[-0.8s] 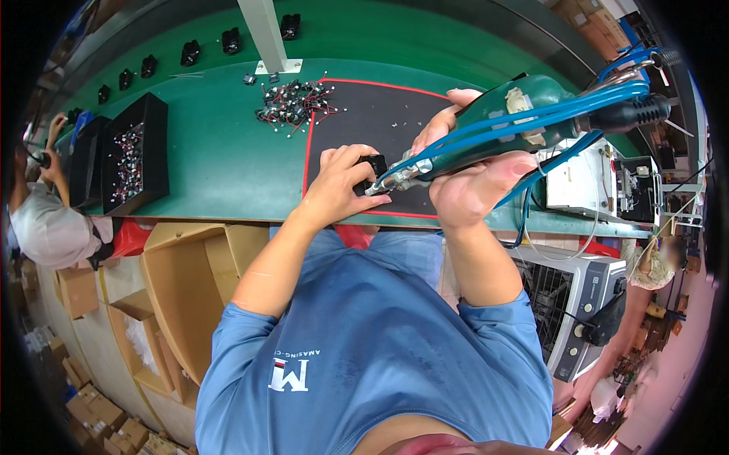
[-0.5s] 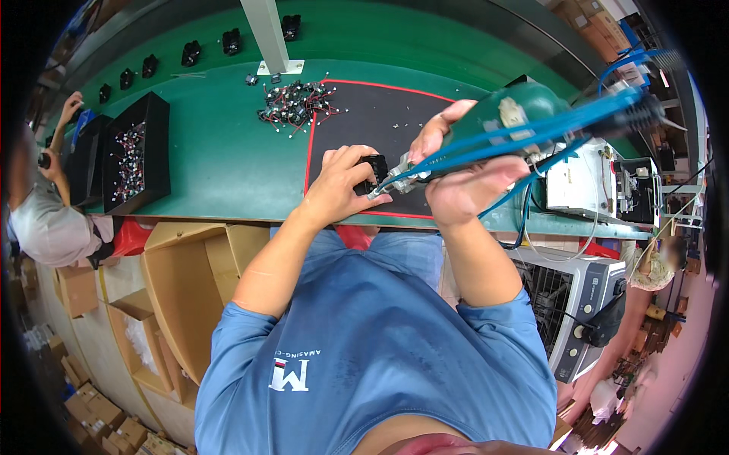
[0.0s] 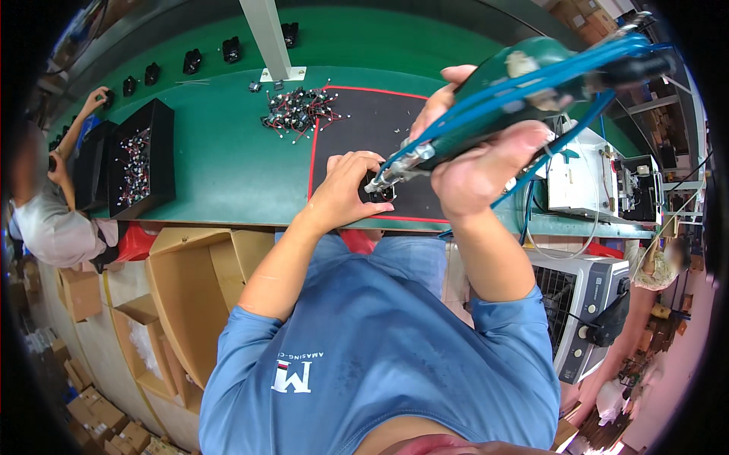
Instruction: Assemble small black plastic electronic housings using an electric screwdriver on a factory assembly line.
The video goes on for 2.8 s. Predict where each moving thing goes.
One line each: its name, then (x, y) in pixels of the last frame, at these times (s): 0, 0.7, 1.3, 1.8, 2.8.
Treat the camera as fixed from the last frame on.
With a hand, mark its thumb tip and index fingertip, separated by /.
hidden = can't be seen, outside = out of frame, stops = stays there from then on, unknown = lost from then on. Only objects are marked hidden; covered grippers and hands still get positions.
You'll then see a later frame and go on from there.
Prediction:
green electric screwdriver: (501, 100) (475, 107) (604, 90) (577, 130) (331, 218)
small black plastic housing: (377, 187) (375, 187) (376, 155) (341, 40) hidden
left hand: (389, 209)/(381, 167) (389, 208)/(383, 166) (387, 176)/(382, 122) (341, 60)/(345, 25) (288, 290)/(261, 294)
right hand: (564, 150)/(446, 68) (523, 153)/(430, 83) (661, 157)/(568, 33) (564, 176)/(526, 115) (223, 220)/(221, 204)

